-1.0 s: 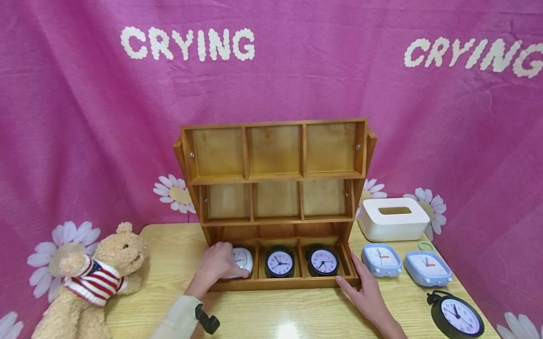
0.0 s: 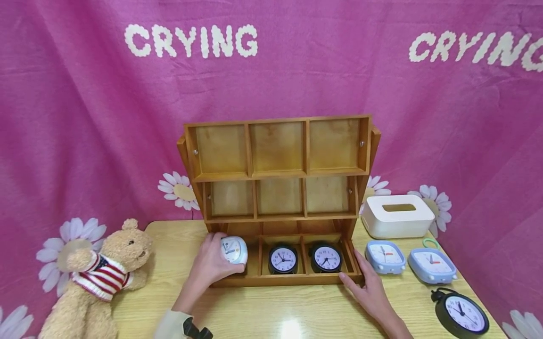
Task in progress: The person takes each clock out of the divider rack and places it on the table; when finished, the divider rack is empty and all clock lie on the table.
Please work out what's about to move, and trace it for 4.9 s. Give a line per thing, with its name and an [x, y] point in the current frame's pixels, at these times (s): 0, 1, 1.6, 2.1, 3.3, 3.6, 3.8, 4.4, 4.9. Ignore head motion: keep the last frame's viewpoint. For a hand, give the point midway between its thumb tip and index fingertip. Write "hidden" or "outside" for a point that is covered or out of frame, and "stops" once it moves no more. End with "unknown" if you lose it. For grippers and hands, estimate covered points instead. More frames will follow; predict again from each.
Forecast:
small white alarm clock: [232, 251] [187, 255] [188, 246] [194, 247] [192, 236] stops
left hand: [240, 248] [197, 250] [197, 242] [202, 244] [199, 236] [198, 233] [199, 234] [224, 243] [262, 247]

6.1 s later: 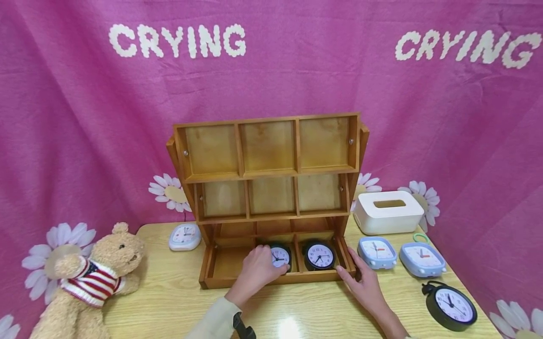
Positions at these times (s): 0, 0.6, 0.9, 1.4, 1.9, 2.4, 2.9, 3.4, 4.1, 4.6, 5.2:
round black alarm clock: [277, 258] [277, 257] [278, 257] [278, 253] [269, 247] [252, 251] [221, 262] [182, 266] [174, 270] stops
left hand: [284, 262] [286, 264] [285, 262] [282, 250] [274, 244] [258, 247] [229, 257] [190, 261] [183, 265] stops

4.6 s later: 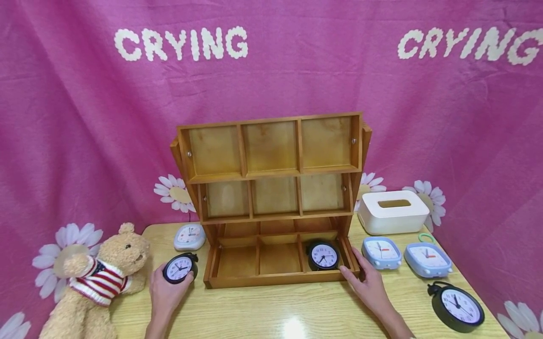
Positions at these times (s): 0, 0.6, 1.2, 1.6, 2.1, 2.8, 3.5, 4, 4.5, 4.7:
left hand: [186, 265] [186, 264] [201, 254] [229, 253] [261, 250] [306, 253] [320, 250] [325, 254] [328, 257] [329, 259]

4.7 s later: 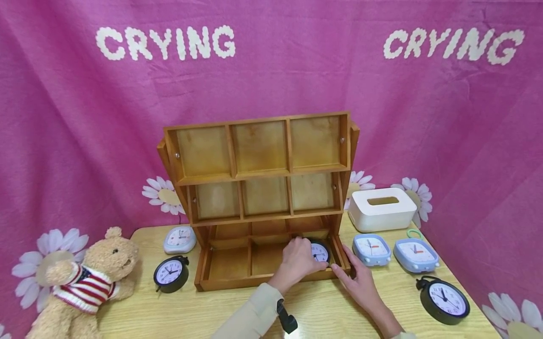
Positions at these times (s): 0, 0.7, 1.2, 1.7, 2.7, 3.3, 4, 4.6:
round black alarm clock: [316, 253] [316, 252] [316, 248] [309, 241] [255, 266] [198, 283] [164, 307] [162, 320]
left hand: [320, 257] [322, 254] [320, 248] [312, 238] [260, 261] [205, 277] [174, 302] [172, 312]

